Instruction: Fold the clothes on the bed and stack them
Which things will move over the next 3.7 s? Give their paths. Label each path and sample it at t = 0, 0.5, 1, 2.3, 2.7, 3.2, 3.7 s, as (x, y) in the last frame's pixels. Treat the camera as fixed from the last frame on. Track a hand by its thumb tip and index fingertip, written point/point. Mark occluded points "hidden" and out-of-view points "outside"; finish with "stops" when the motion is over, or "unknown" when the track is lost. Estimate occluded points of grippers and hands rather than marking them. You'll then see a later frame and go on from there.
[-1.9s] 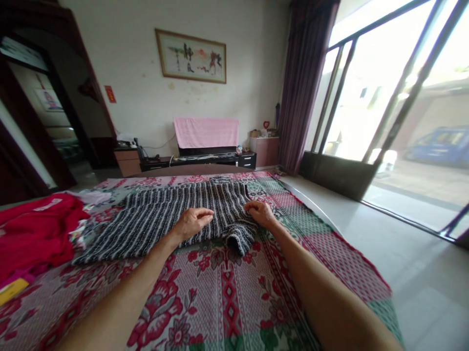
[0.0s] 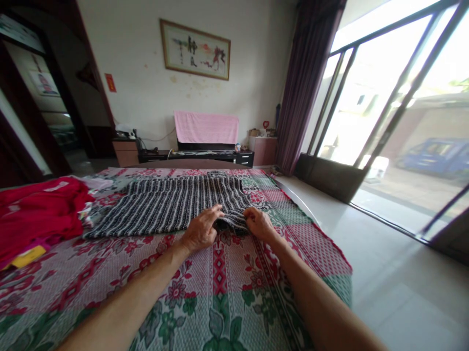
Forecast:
left hand: (210, 228)/(225, 216) (215, 218)/(221, 215) (216, 221)/(225, 217) (209, 217)/(205, 212) (196, 219)/(195, 215) (110, 236)/(129, 224) (108, 230)/(120, 224)
right hand: (251, 220)/(244, 216) (234, 231)/(235, 211) (248, 220)/(238, 214) (236, 201)/(237, 199) (232, 208)/(230, 205) (239, 236)/(227, 221) (238, 215)/(232, 215)

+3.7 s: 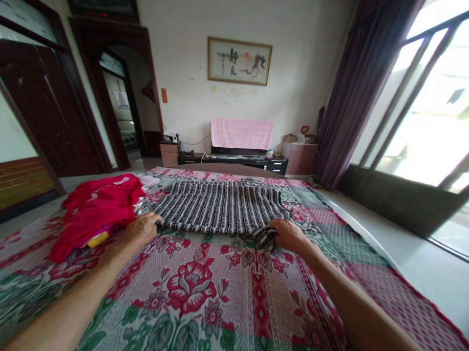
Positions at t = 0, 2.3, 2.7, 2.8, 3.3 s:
left hand: (153, 226)/(162, 222) (158, 206)/(163, 205) (158, 213)/(163, 209) (158, 213)/(162, 208) (161, 213)/(165, 212)
right hand: (278, 235)/(271, 232) (280, 216)/(278, 214) (286, 223)/(286, 221) (285, 219)/(286, 219) (248, 217)/(242, 217)

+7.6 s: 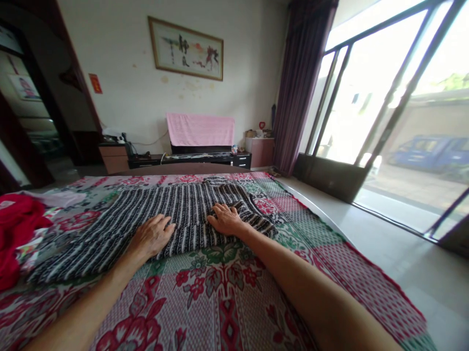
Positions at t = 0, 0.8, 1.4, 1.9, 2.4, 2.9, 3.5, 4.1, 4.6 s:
black and white striped sweater: (183, 216) (178, 218) (177, 215) (175, 218) (176, 227) stops
left hand: (172, 224)/(172, 220) (159, 222)/(160, 224) (116, 253)/(138, 245) (107, 264)/(129, 256) (105, 279)/(125, 268) (87, 264)/(106, 254) (81, 251)/(93, 254) (84, 250)/(99, 247) (45, 256)/(66, 249)
right hand: (208, 217)/(211, 212) (209, 227)/(212, 229) (224, 227)/(211, 228) (226, 233)/(216, 240) unknown

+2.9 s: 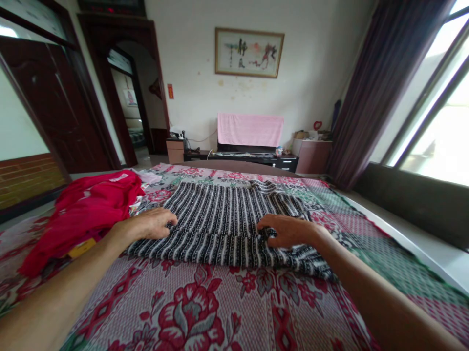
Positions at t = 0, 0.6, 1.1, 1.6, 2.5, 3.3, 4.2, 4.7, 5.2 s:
left hand: (165, 230)/(175, 226) (162, 220)/(168, 224) (163, 219)/(170, 220) (142, 217)/(151, 215) (147, 221)/(150, 222) (158, 217)/(162, 215) (267, 229)/(267, 227) stops
right hand: (273, 242)/(258, 232) (281, 218)/(272, 222) (280, 219)/(270, 211) (283, 224)/(281, 225) (292, 221)/(285, 223) (285, 207)/(278, 205) (282, 220)/(273, 216) (304, 205)/(302, 201) unknown

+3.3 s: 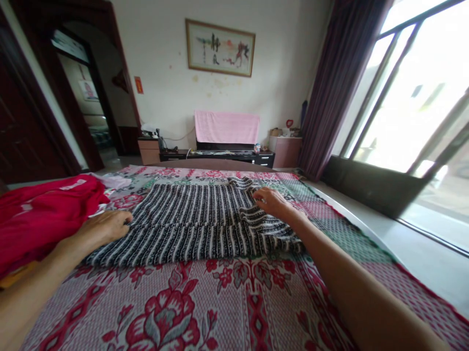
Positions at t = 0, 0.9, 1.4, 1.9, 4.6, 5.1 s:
black and white striped sweater: (205, 218) (206, 220) (204, 219) (205, 220) (206, 220) (207, 228)
left hand: (127, 225)/(132, 222) (243, 223)/(244, 221) (243, 224)/(243, 219) (244, 225)/(244, 221) (152, 194)/(151, 190) unknown
right hand: (259, 201)/(253, 199) (257, 213)/(249, 210) (277, 197)/(275, 194) unknown

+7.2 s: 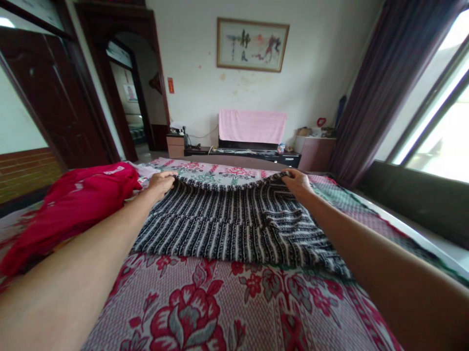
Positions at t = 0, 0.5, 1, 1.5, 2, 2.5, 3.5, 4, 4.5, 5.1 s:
left hand: (173, 180)/(176, 174) (158, 197)/(167, 196) (154, 206)/(164, 203) (147, 201)/(154, 194) (170, 206)/(175, 206) (169, 206)/(173, 206) (169, 207)/(172, 207) (243, 209)/(254, 205) (259, 218)/(271, 217) (258, 219)/(270, 217)
right hand: (282, 177)/(280, 172) (292, 200)/(285, 196) (297, 216)/(288, 209) unknown

